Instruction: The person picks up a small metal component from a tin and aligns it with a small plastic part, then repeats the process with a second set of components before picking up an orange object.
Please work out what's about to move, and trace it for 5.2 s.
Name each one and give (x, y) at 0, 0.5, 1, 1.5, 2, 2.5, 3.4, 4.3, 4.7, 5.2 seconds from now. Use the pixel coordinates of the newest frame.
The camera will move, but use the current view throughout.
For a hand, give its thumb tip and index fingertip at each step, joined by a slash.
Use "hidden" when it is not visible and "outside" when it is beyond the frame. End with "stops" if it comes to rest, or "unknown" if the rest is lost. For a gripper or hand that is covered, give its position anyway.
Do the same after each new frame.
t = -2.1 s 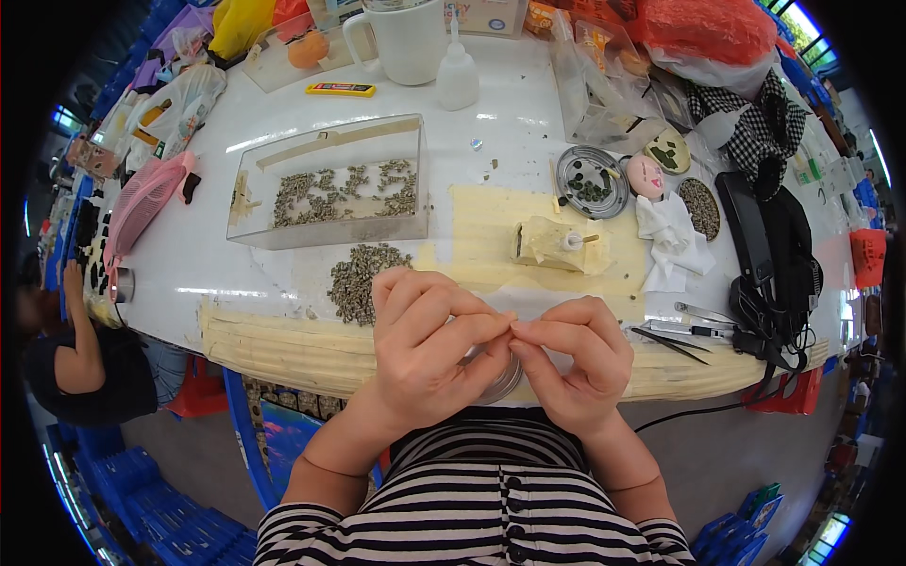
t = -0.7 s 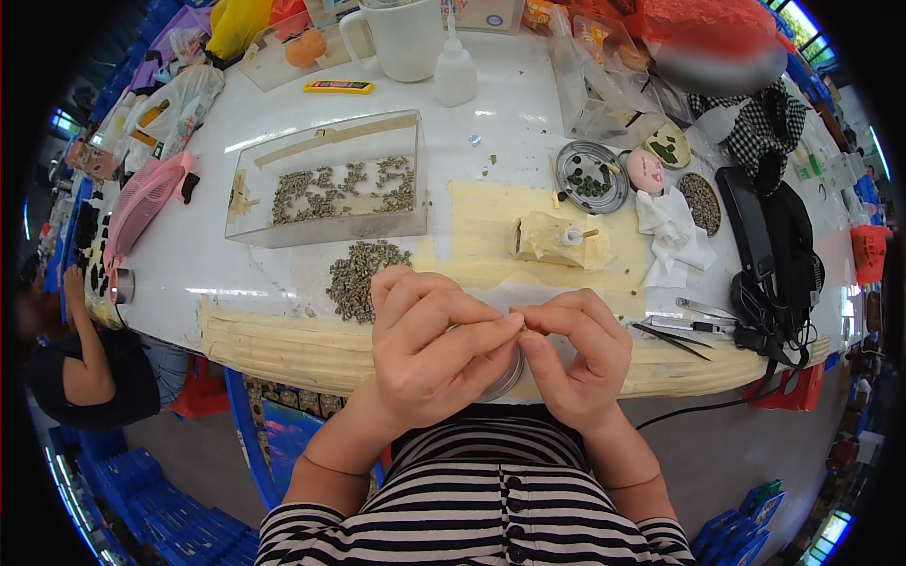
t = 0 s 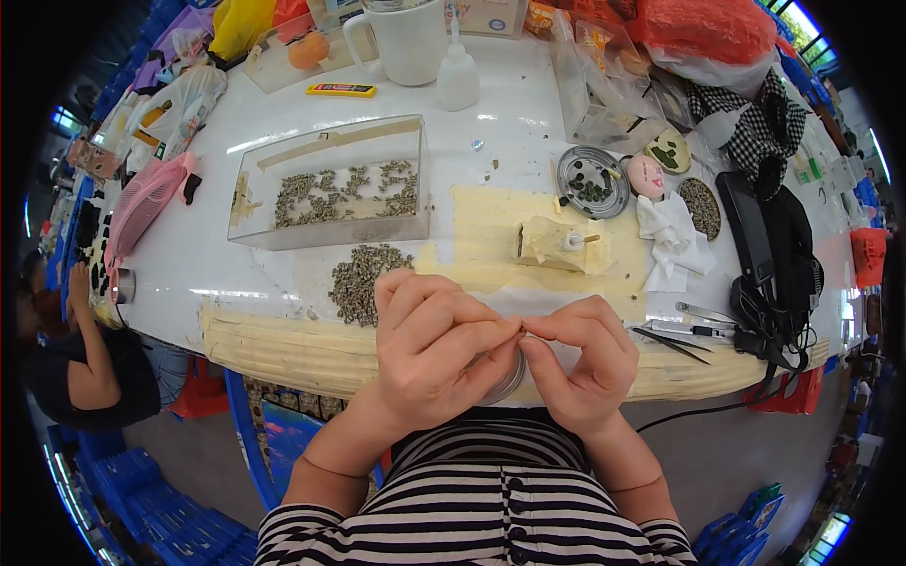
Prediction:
right hand: (517, 341)/(530, 319) (519, 346)/(528, 325) (519, 340)/(528, 325) (519, 342)/(529, 321) (516, 343)/(526, 323) (517, 342)/(527, 324) (591, 247)/(603, 234) (569, 309)/(581, 303) (566, 307)/(580, 304) (604, 279)/(613, 281)

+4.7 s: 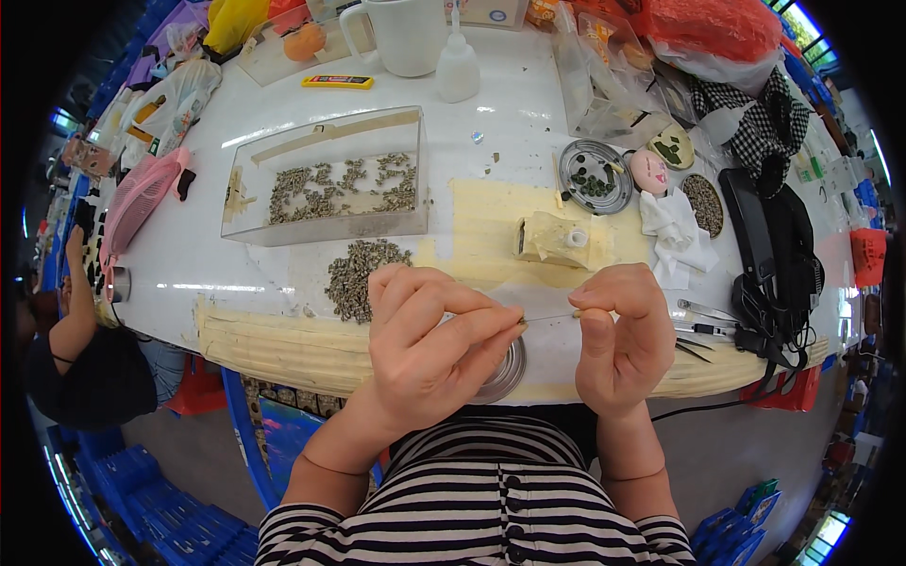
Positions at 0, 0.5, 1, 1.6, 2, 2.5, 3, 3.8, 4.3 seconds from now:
right hand: (569, 305)/(583, 302) (609, 277)/(617, 278) (614, 253)/(629, 253) (575, 300)/(586, 298) (609, 270)/(622, 272) (566, 294)/(577, 279) (522, 332)/(535, 325) (521, 339)/(523, 311) (516, 342)/(526, 322)

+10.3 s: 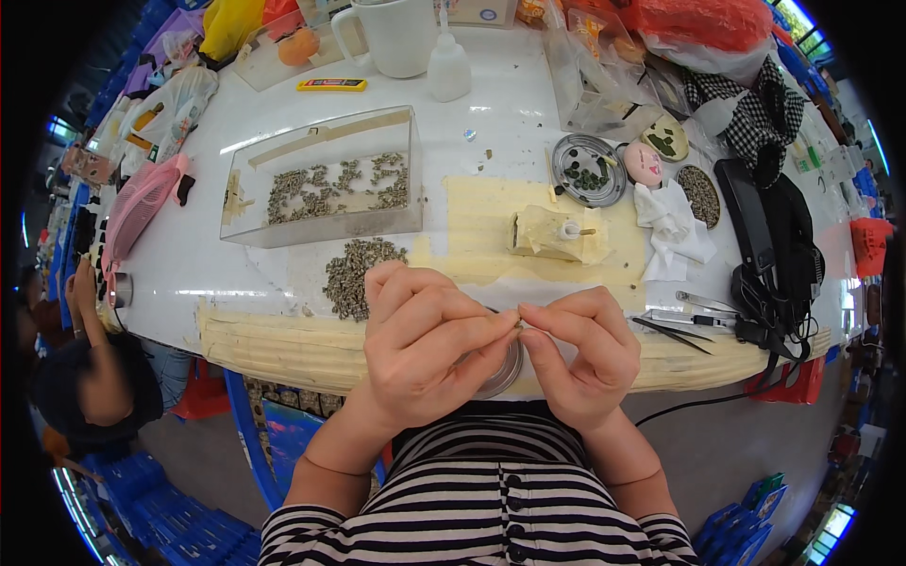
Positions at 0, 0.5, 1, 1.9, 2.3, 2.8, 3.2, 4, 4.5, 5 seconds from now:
tiny metal component with fine wire: (520, 324) (518, 326) (519, 326) (526, 330) (526, 328) (525, 336) (521, 330) (519, 322) (529, 340) (521, 322)
left hand: (500, 332)/(506, 318) (501, 333)/(506, 320) (500, 335)/(507, 322) (500, 351)/(515, 319) (505, 346)/(515, 319) (503, 350)/(515, 327) (502, 342)/(511, 318) (500, 342)/(508, 318) (501, 361)/(519, 327) (500, 337)/(507, 314)
right hand: (516, 335)/(523, 311) (514, 340)/(524, 321) (511, 337)/(517, 306) (515, 342)/(515, 316) (517, 340)/(530, 321) (513, 348)/(516, 317) (512, 342)/(525, 322) (512, 343)/(520, 311) (516, 354)/(521, 331) (519, 334)/(529, 314)

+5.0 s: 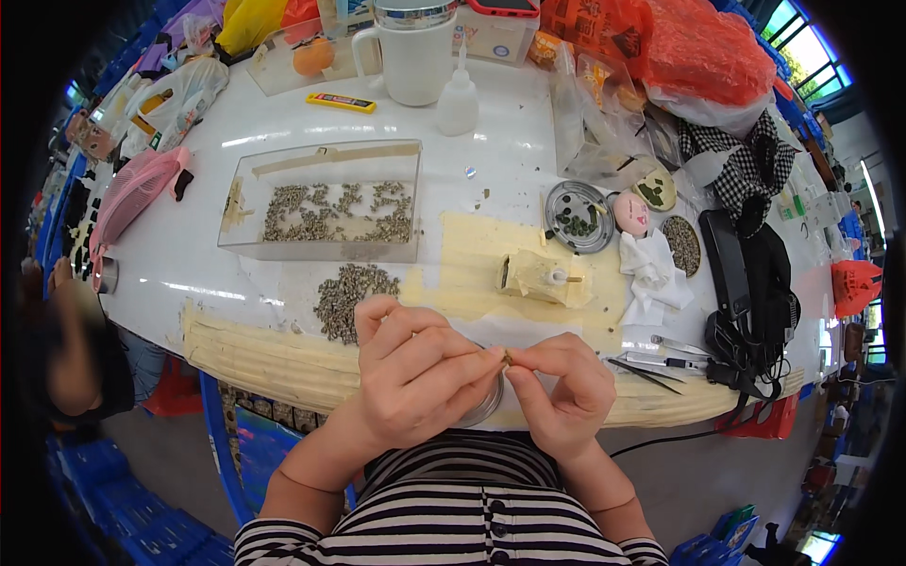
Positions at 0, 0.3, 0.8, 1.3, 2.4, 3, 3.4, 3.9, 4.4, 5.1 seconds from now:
tiny metal component with fine wire: (505, 359) (508, 358) (510, 368) (507, 353) (516, 375) (506, 352) (510, 357) (529, 371) (528, 370) (520, 361)
left hand: (484, 371)/(494, 352) (487, 371)/(501, 351) (494, 377)/(509, 360) (486, 361)/(494, 351) (494, 382)/(511, 367) (485, 356)/(495, 350) (486, 374)/(501, 353) (498, 386)/(521, 367) (500, 389)/(520, 366) (493, 374)/(507, 360)
right hand: (501, 370)/(513, 352) (510, 360)/(511, 355) (519, 364)/(507, 364) (509, 363)/(516, 348) (509, 379)/(507, 368) (504, 369)/(513, 350) (511, 377)/(508, 350) (533, 373)/(525, 358) (528, 372)/(520, 363) (513, 372)/(526, 359)

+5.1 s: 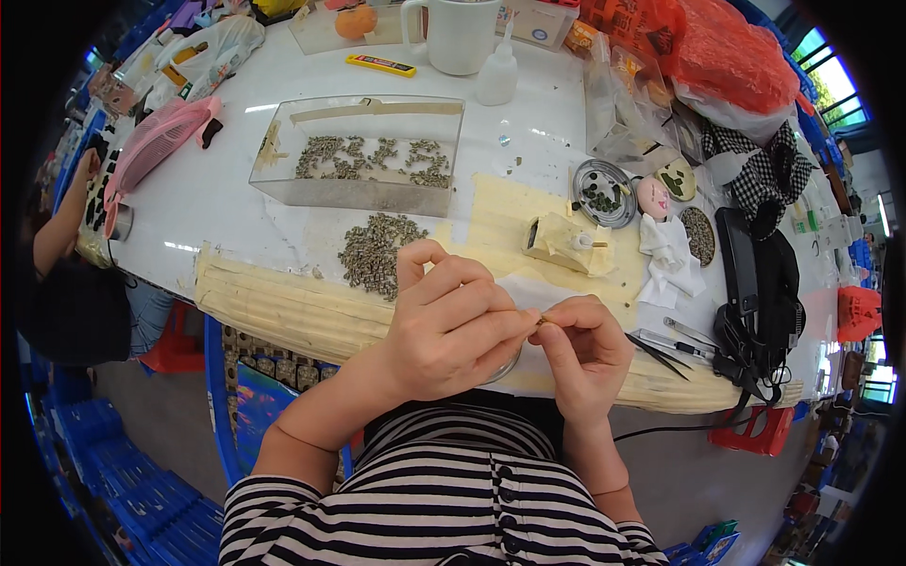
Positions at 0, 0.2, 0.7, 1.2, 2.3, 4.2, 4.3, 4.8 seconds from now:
tiny metal component with fine wire: (541, 320) (536, 315) (539, 323) (537, 320) (536, 316) (539, 320) (537, 320) (498, 326)
left hand: (513, 331)/(530, 315) (512, 325)/(530, 310) (517, 330)/(534, 315) (516, 327)/(529, 315) (516, 324)/(527, 314) (512, 331)/(532, 320) (509, 329)/(523, 318) (477, 333)/(486, 325)
right hand: (532, 333)/(546, 320) (533, 329)/(539, 314) (538, 334)/(541, 316) (535, 331)/(543, 316) (530, 331)/(542, 313) (531, 330)/(540, 318) (540, 324)/(548, 316) (528, 333)/(524, 318)

